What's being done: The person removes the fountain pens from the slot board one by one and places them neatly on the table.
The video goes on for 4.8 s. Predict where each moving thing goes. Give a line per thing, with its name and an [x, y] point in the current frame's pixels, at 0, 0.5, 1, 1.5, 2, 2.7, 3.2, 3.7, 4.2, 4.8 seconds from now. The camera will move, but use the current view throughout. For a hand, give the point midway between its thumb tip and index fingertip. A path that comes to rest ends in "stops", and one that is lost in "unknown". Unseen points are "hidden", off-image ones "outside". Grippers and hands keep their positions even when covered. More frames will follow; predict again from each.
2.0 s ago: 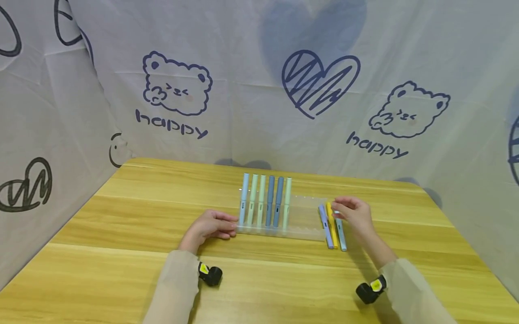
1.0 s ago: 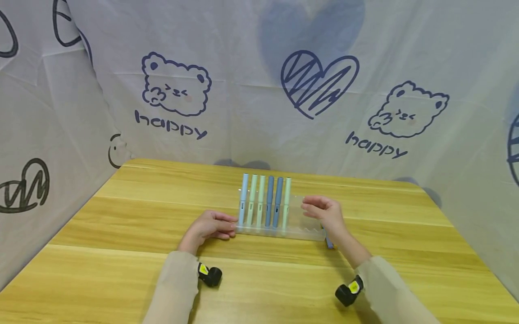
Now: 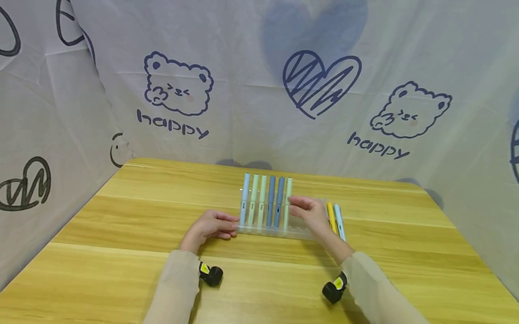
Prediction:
pale green fountain pen: [288, 203] [287, 203] [289, 201] [292, 199] [292, 200] [304, 206] [317, 210] [334, 213] [352, 215] [352, 223]
right hand: [286, 201] [284, 202] [284, 200] [288, 194] [290, 194] [302, 198] [312, 204] [328, 206] [344, 206] [346, 213]

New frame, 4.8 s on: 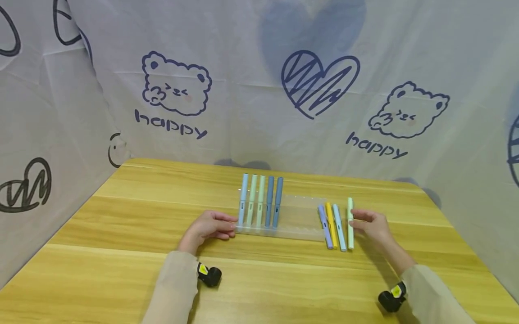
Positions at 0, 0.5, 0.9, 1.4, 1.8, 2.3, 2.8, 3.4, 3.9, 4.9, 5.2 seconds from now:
right hand: [345, 213] [342, 215] [341, 216] [339, 217] [339, 217] [345, 210] [338, 203] [318, 202] [302, 202] [277, 203] [276, 204]

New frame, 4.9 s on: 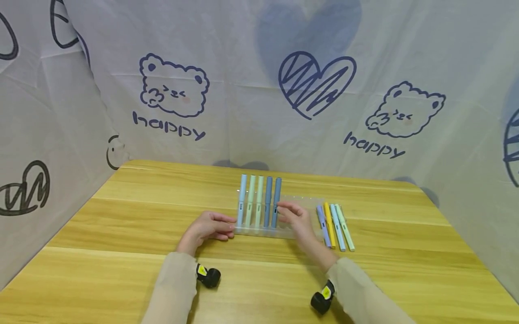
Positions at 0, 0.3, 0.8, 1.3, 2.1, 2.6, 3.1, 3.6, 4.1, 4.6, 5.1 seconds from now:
dark blue fountain pen: [277, 202] [277, 202] [276, 202] [281, 200] [289, 200] [298, 204] [310, 207] [325, 210] [345, 213] [357, 214] [355, 216]
right hand: [276, 203] [275, 204] [272, 205] [276, 201] [284, 197] [293, 200] [304, 200] [317, 204] [338, 205] [348, 202] [347, 206]

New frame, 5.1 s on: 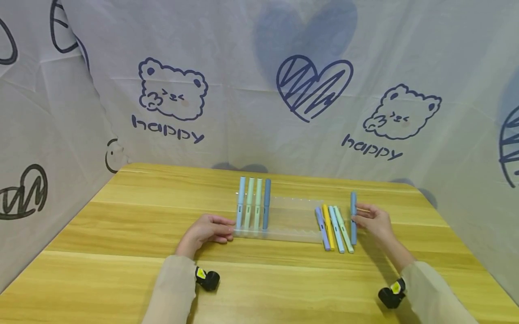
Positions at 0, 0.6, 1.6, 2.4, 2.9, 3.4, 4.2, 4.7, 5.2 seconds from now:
dark blue fountain pen: [354, 218] [352, 226] [349, 228] stops
right hand: [345, 208] [345, 215] [342, 218] [347, 215] [344, 211] [333, 208] [312, 208] [293, 208] [278, 207]

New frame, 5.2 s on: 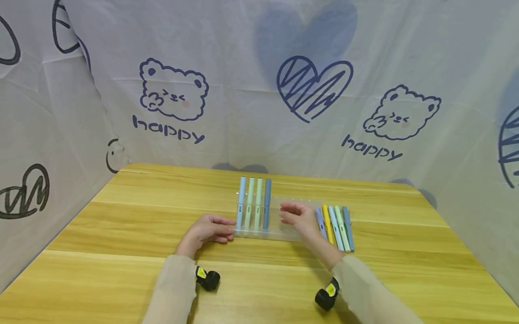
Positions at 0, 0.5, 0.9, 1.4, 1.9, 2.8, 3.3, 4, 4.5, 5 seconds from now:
dark blue fountain pen: [267, 203] [267, 203] [267, 203] [267, 203] [269, 204] [277, 200] [283, 203] [298, 209] [311, 214] [322, 221]
right hand: [278, 207] [268, 209] [264, 207] [262, 208] [263, 206] [271, 197] [278, 198] [292, 205] [304, 208] [315, 216]

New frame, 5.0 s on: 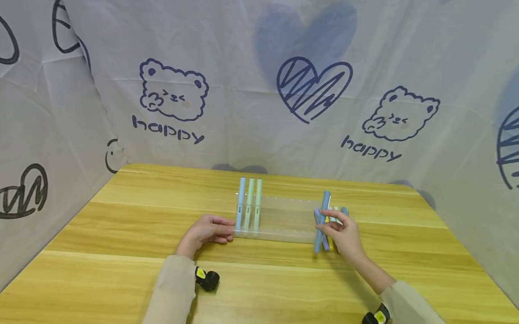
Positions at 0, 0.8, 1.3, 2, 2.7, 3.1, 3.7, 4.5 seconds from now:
dark blue fountain pen: [322, 221] [346, 226] [361, 222] [357, 227] stops
right hand: [315, 216] [336, 220] [349, 214] [349, 217] [347, 220] [347, 220] [347, 220] [348, 215]

